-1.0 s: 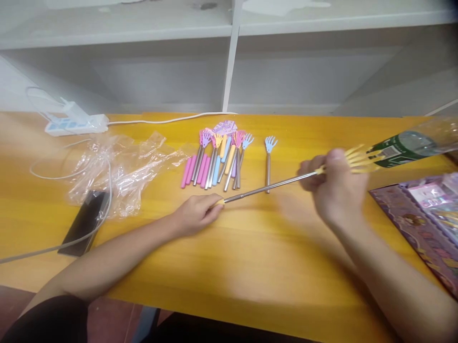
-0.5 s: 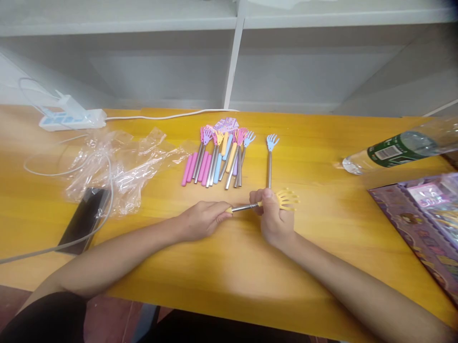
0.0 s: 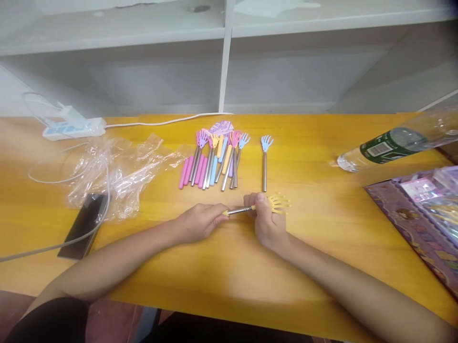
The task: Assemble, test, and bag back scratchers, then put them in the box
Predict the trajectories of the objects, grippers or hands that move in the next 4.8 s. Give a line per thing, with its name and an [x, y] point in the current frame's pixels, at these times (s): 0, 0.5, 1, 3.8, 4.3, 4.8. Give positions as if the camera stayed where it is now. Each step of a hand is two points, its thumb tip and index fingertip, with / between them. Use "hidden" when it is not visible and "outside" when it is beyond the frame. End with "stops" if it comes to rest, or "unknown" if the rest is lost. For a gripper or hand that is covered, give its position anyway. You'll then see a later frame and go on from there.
yellow telescopic back scratcher: [242, 210] [234, 206] [237, 200] [340, 194] [335, 173] [314, 173]
left hand: [227, 217]/[226, 219] [225, 212]/[225, 212] [223, 207]/[221, 213] [221, 210]/[218, 213] [219, 206]/[216, 211] [219, 204]/[216, 209]
right hand: [258, 194]/[251, 212] [246, 192]/[250, 212] [257, 180]/[262, 200] unknown

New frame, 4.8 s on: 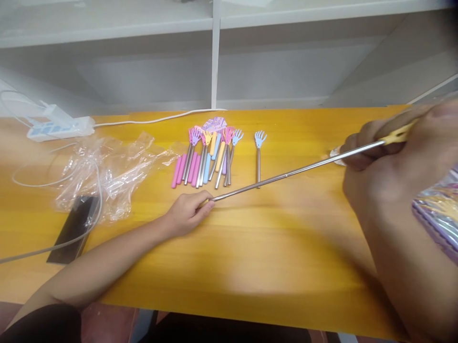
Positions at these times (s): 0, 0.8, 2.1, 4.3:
yellow telescopic back scratcher: [304, 169] [235, 206] [227, 199] [320, 179]
left hand: [212, 203]/[210, 208] [216, 211]/[215, 212] [218, 207]/[217, 208] [219, 211]/[226, 207]
right hand: [434, 91]/[400, 147] [258, 195]/[256, 213] [245, 183]/[253, 203] unknown

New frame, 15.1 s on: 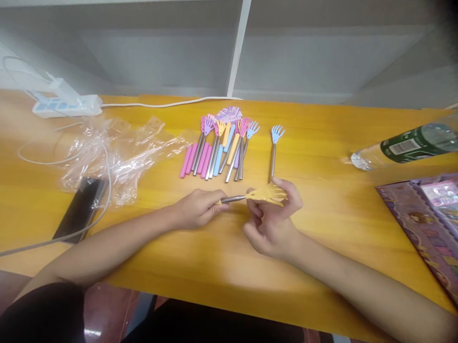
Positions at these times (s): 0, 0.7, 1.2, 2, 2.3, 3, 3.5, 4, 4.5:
yellow telescopic back scratcher: [236, 198] [238, 200] [223, 198] [217, 198] [218, 200] [202, 185] [229, 213] [237, 213] [254, 216]
clear plastic sleeve bag: [155, 155] [155, 155] [155, 155] [156, 157] [151, 125] [245, 158] [257, 170] [261, 173] [248, 196]
left hand: [229, 207]/[225, 208] [239, 210]/[235, 219] [232, 200]/[230, 207] [231, 196]/[226, 204] [228, 198]/[226, 205] [200, 183]/[207, 191] [231, 221]/[233, 218] [218, 210]/[231, 213] [236, 208]/[238, 187]
right hand: [249, 221]/[259, 186] [254, 196]/[257, 173] [278, 162]/[271, 140] [118, 175]/[128, 178] [139, 135]/[148, 140] [239, 202]/[235, 204] [236, 212]/[240, 207] [248, 204]/[238, 210] [257, 195]/[251, 209]

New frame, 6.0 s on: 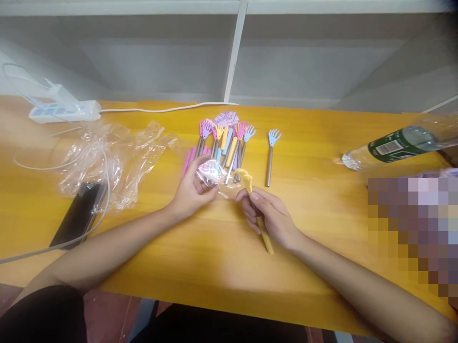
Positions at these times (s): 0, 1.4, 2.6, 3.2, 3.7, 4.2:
yellow telescopic back scratcher: [257, 212] [241, 212] [240, 218] [246, 214] [233, 199] [235, 198]
clear plastic sleeve bag: [213, 175] [204, 171] [208, 164] [204, 164] [193, 156] [201, 156]
left hand: [222, 189]/[212, 157] [220, 183]/[213, 175] [222, 188]/[217, 190] [229, 197]/[223, 188] [216, 179]/[205, 165] [223, 191]/[220, 162]
right hand: [249, 192]/[237, 200] [233, 207]/[227, 214] [230, 213]/[225, 218] [235, 203]/[229, 212] [235, 208]/[238, 218] [237, 205]/[241, 203]

